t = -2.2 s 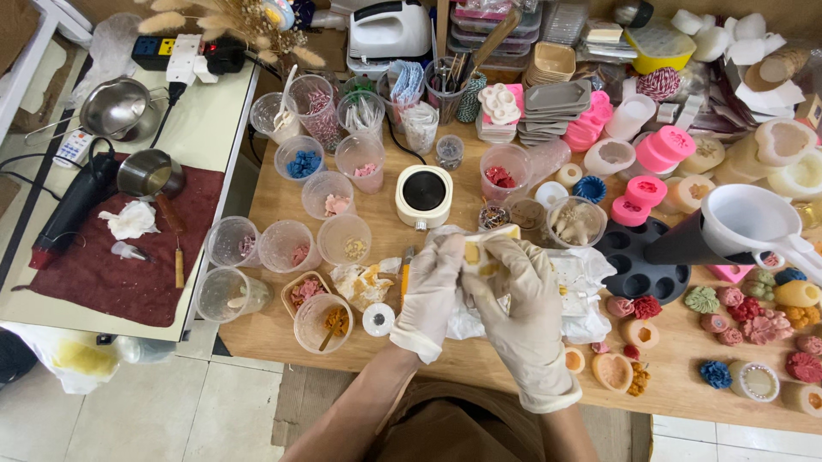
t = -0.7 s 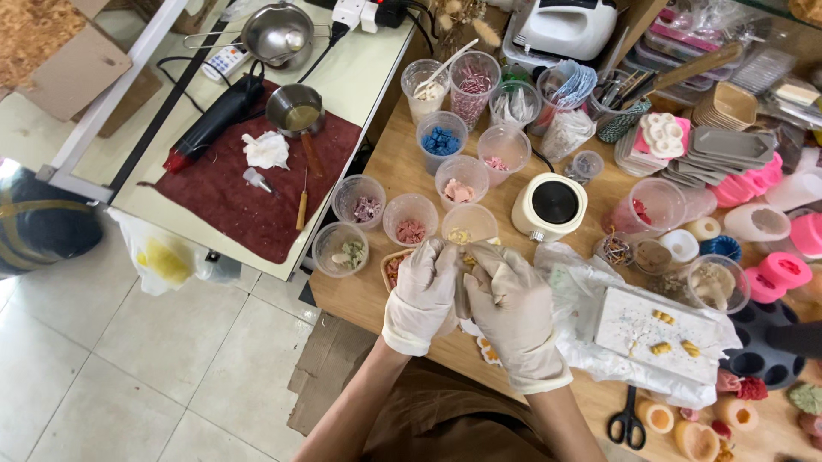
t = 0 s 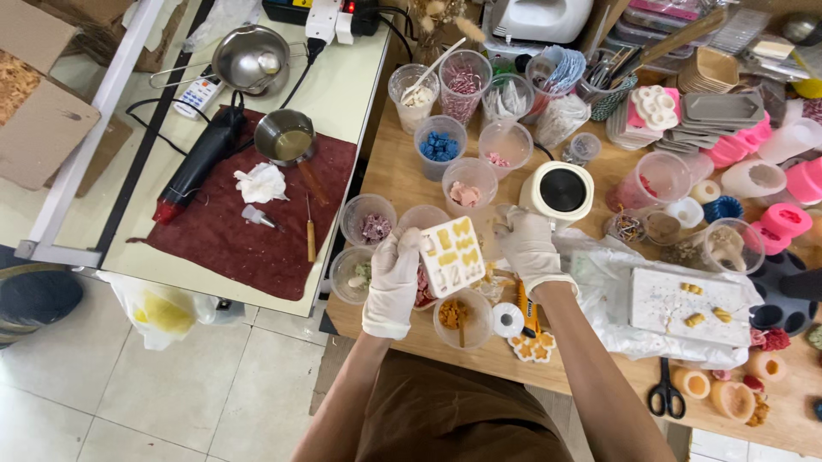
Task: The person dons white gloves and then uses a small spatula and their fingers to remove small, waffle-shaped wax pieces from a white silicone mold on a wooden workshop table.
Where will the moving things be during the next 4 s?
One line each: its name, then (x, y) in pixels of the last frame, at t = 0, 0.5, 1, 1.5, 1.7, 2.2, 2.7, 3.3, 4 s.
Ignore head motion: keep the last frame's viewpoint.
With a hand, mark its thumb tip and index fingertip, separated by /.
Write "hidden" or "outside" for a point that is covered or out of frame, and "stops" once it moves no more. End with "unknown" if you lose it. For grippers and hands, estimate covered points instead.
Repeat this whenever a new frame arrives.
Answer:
white silicone mold: (452, 255) (483, 258) (501, 235) (522, 232) (519, 227) (504, 223) (486, 214) (479, 208) (469, 219)
left hand: (416, 237)/(428, 242) (434, 237)/(462, 241) (472, 239)/(498, 233) (496, 243)/(517, 237) (501, 241)/(516, 230) (481, 230)/(501, 223) (464, 213)/(484, 212) (454, 217)/(466, 218) (452, 221)/(462, 218)
right hand: (499, 223)/(500, 211) (501, 244)/(488, 230) (512, 269)/(528, 249) (519, 258)/(541, 251) (518, 260)/(538, 239) (507, 239)/(516, 221) (497, 224)/(503, 209) (486, 226)/(490, 214) (487, 225)/(485, 222)

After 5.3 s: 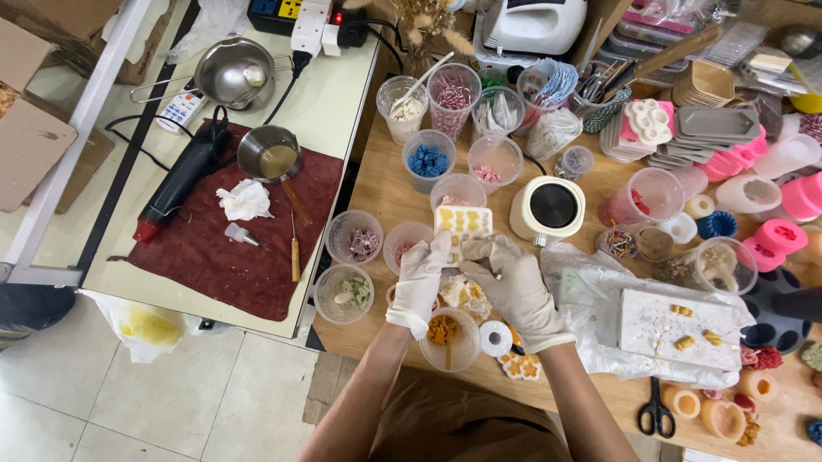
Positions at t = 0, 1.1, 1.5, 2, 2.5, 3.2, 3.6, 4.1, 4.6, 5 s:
white silicone mold: (462, 231) (464, 233) (477, 234) (464, 221) (471, 220) (464, 215) (461, 217) (450, 238) (466, 259) (480, 275)
small yellow ridged wax piece: hidden hidden hidden hidden hidden hidden hidden (429, 241) (458, 262) (489, 264)
small yellow bow-shaped wax piece: hidden hidden hidden hidden hidden hidden hidden (429, 216) (451, 231) (469, 244)
left hand: (444, 237)/(455, 249) (457, 251)/(455, 229) (468, 252)/(474, 246) (454, 238)/(463, 243) (468, 240)/(473, 242) (459, 237)/(461, 243) (449, 237)/(454, 241) (407, 240)/(417, 241) (436, 236)/(457, 245) (452, 242)/(462, 266)
right hand: (465, 266)/(477, 259) (466, 269)/(468, 258) (467, 257)/(479, 257) (476, 259)/(482, 247) (484, 257)/(483, 247) (476, 253)/(481, 231) (477, 254)/(483, 250) (495, 254)/(490, 236) (452, 283)/(468, 251) (483, 276)/(493, 260)

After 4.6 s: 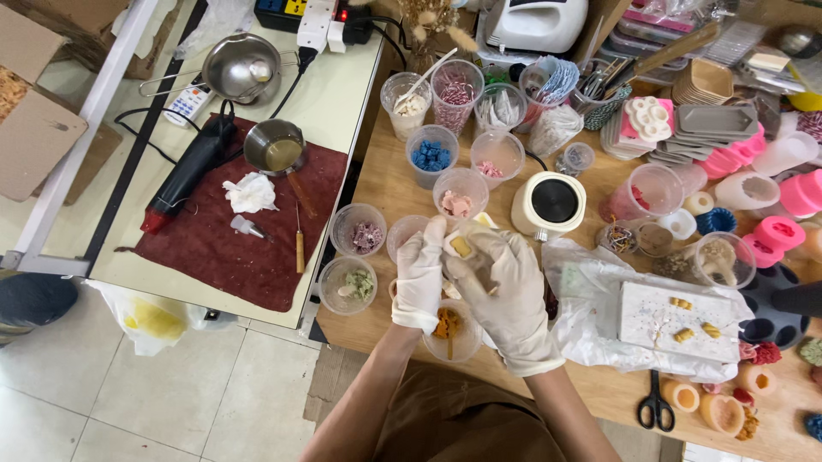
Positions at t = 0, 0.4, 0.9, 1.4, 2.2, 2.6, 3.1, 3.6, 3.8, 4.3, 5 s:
white silicone mold: (467, 244) (481, 260) (490, 277) (514, 282) (559, 313) (554, 308) (546, 276) (556, 281) (565, 282) (556, 277) (547, 246)
small yellow ridged wax piece: (460, 245) (488, 247) (585, 291) (660, 325) stops
small yellow bow-shaped wax piece: (453, 220) (470, 232) (492, 248) (517, 252) (534, 286) (530, 282) (524, 269) (524, 267) (532, 269) (520, 269) (515, 254)
left hand: (438, 222)/(458, 232) (454, 229)/(464, 254) (457, 236)/(465, 243) (475, 255)/(481, 258) (518, 271)/(525, 280) (513, 269)/(522, 279) (502, 257)/(510, 271) (502, 255)/(517, 261) (512, 270)/(527, 266) (506, 271)/(519, 262) (505, 260)/(513, 256)
right hand: (454, 266)/(470, 234) (484, 260)/(494, 244) (632, 308)/(636, 296) (587, 296)/(590, 266) (594, 296)/(585, 268) (586, 290)/(580, 262) (542, 292)/(565, 280) (584, 277)/(594, 242) (599, 274)/(598, 245) (587, 264)/(589, 233) (544, 271)/(560, 264)

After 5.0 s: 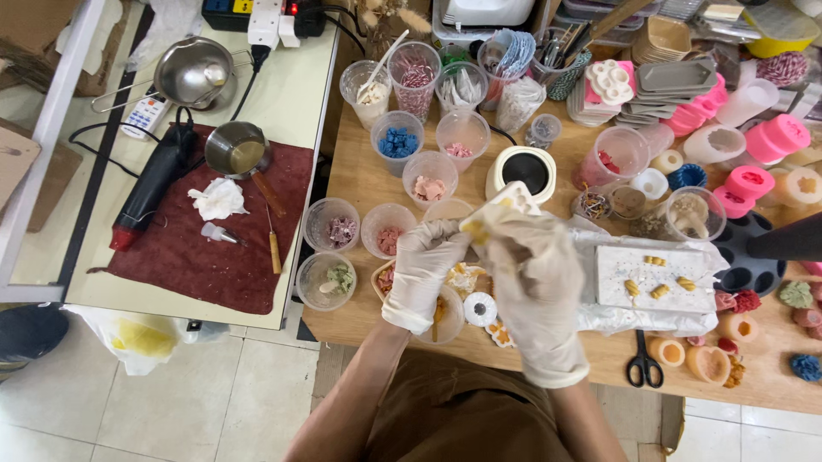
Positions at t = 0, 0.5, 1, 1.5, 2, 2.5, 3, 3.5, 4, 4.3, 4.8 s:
white silicone mold: (503, 218) (488, 217) (485, 214) (479, 212) (464, 221) (460, 210) (489, 239) (531, 264) (527, 269) (478, 286) (431, 290)
small yellow bow-shaped wax piece: (474, 230) (475, 232) (472, 230) (470, 232) (463, 233) (445, 233) (636, 262) (630, 277) (624, 291) stops
left hand: (468, 237)/(476, 233) (466, 239)/(472, 234) (462, 237)/(469, 228) (458, 237)/(464, 229) (455, 238)/(458, 227) (442, 238)/(449, 226) (447, 235)/(455, 229) (487, 253)/(496, 246) (479, 257)/(488, 249) (427, 252)/(454, 250) (394, 265)/(407, 254)
right hand: (500, 241)/(510, 232) (473, 250)/(488, 220) (469, 247)/(481, 222) (462, 247)/(481, 222) (454, 252)/(464, 226) (452, 246)/(457, 232) (633, 271)/(644, 263) (628, 282)/(636, 270) (577, 255)/(553, 247) (516, 255)/(497, 256) (454, 250)/(443, 246)

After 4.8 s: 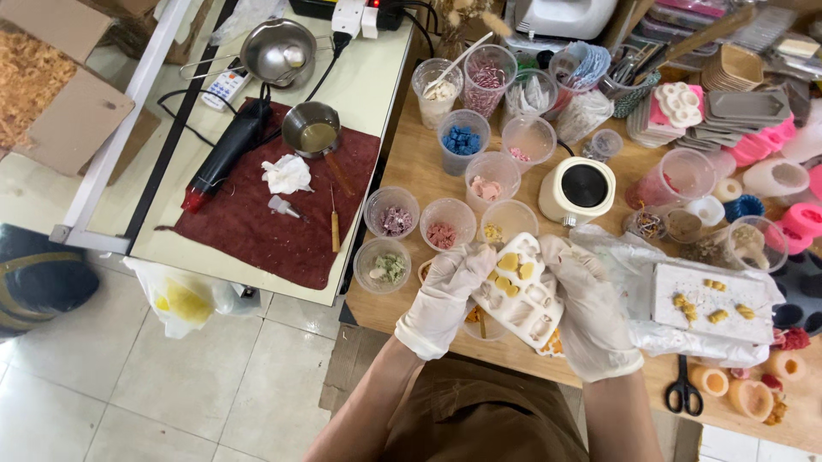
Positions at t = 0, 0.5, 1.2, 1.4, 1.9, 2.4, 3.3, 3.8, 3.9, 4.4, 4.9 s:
white silicone mold: (520, 290) (523, 263) (548, 251) (539, 247) (518, 255) (519, 270) (535, 260) (554, 262) (554, 258) (537, 227) (523, 210)
small yellow wax piece: hidden hidden hidden hidden hidden hidden hidden (563, 241) (562, 237) (533, 215) (519, 211)
left hand: (484, 261)/(495, 252) (508, 252)/(481, 219) (547, 245)/(540, 210) (540, 232)/(534, 206) (512, 240)/(518, 219) (517, 243)/(520, 240) (521, 235)/(534, 228) (517, 234)/(528, 228) (519, 228)/(530, 219) (517, 218)/(528, 221) (505, 209)/(519, 216)
right hand: (551, 254)/(538, 248) (551, 240)/(541, 236) (572, 241)/(566, 237) (564, 231)/(553, 226) (554, 251)/(548, 243) (554, 264)/(548, 260) (573, 246)/(565, 248) (592, 251)/(588, 251) (588, 244)/(587, 245) (553, 215)/(566, 208) (504, 209)/(529, 197)

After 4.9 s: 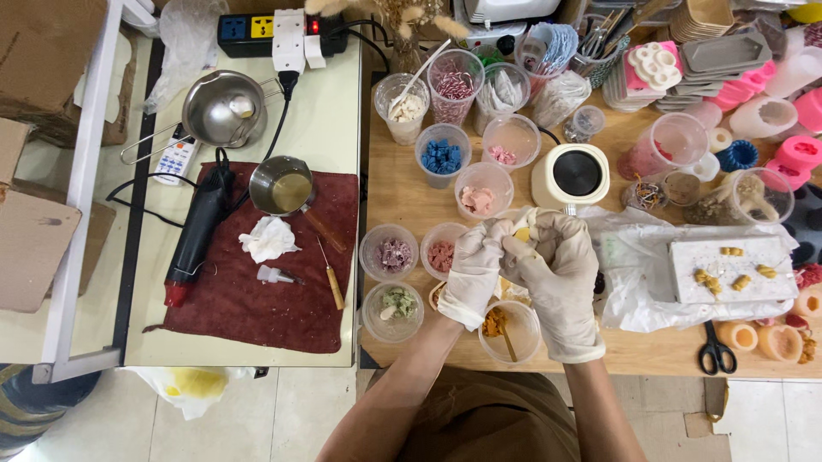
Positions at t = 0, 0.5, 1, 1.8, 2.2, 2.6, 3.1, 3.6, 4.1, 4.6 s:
white silicone mold: (524, 231) (526, 239) (523, 239) (510, 220) (502, 223) (473, 231) (484, 236) (450, 239) (446, 241) (474, 226)
small yellow wax piece: (521, 235) (515, 246) (508, 244) (512, 235) (549, 232) (603, 245) (665, 260) (722, 273) stops
left hand: (503, 227)/(519, 232) (503, 227)/(513, 218) (488, 224)/(499, 219) (484, 226)/(491, 226) (470, 221)/(479, 226) (444, 227)/(453, 231) (454, 229)/(461, 227) (416, 238)/(426, 242) (415, 247)/(413, 239) (457, 239)/(467, 229)
right hand: (508, 243)/(530, 224) (541, 233)/(539, 221) (540, 231)/(541, 226) (514, 245)/(519, 234) (554, 241)/(551, 223) (702, 283)/(699, 268) (745, 271)/(746, 258) (602, 253)/(597, 245) (519, 243)/(512, 228) (465, 277)/(473, 252)

